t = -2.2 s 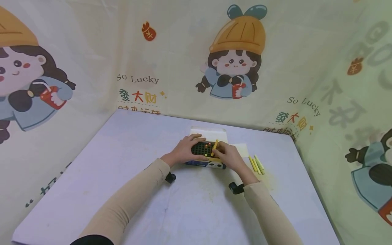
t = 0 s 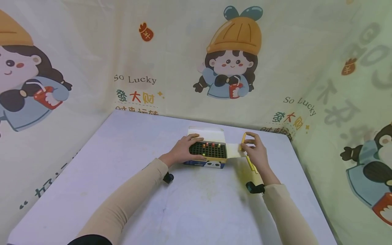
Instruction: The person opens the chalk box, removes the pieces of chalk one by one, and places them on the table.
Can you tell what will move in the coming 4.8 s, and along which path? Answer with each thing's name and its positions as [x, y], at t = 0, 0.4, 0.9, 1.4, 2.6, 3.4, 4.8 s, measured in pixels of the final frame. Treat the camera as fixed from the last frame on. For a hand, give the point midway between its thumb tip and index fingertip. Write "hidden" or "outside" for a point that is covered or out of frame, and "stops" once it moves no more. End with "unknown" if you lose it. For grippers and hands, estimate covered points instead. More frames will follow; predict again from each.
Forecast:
orange-yellow chalk stick: [243, 141] [250, 142] [258, 145] [262, 154] [260, 162] stops
right hand: [245, 138] [253, 139] [260, 143] [264, 155] [263, 160] [223, 140] [203, 155]

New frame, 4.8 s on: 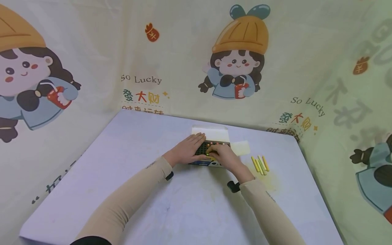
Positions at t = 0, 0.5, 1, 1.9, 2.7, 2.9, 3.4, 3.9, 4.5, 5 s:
lime-green chalk stick: [208, 154] [207, 153] [207, 152] [208, 150] [209, 149] [210, 149] [214, 146] [218, 143] [237, 143] [261, 149]
right hand: [208, 156] [207, 154] [207, 152] [207, 151] [209, 151] [211, 151] [214, 146] [218, 142] [238, 142] [263, 149]

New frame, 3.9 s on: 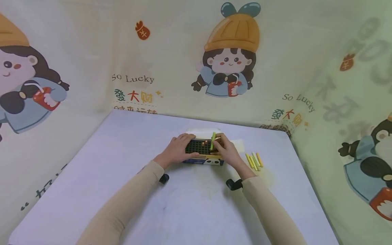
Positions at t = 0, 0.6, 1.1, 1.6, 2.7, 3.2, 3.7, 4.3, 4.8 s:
lime-green chalk stick: [213, 142] [231, 140] [255, 146] [265, 161] hidden [262, 161] stops
right hand: [212, 140] [232, 140] [256, 145] [267, 160] [248, 136] [217, 146] stops

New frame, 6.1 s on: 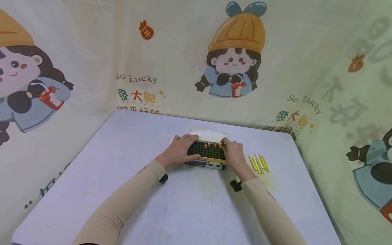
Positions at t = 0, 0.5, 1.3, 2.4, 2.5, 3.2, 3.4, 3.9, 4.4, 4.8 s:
pale yellow chalk stick: [220, 144] [220, 144] [220, 144] [228, 136] [231, 136] [250, 141] [254, 141] [268, 150] [272, 163] [270, 165]
right hand: [220, 147] [219, 148] [220, 148] [228, 137] [231, 136] [252, 136] [256, 137] [270, 145] [275, 158] [275, 159]

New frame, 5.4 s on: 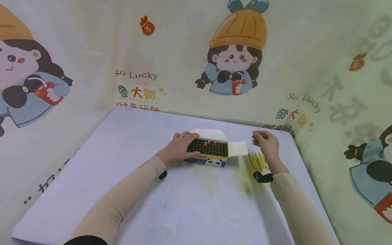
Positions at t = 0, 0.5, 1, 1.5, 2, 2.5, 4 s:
coral-red chalk stick: [215, 142] [214, 142] [214, 143] [215, 143] [216, 141] [215, 140] [238, 138]
right hand: [255, 133] [215, 141] [213, 144] [214, 143] [214, 143] [213, 144] [240, 136]

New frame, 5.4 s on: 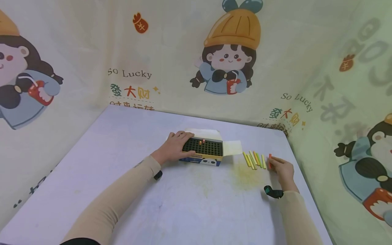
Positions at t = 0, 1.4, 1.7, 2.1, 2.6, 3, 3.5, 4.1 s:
right hand: [272, 159] [213, 137] [203, 143] stops

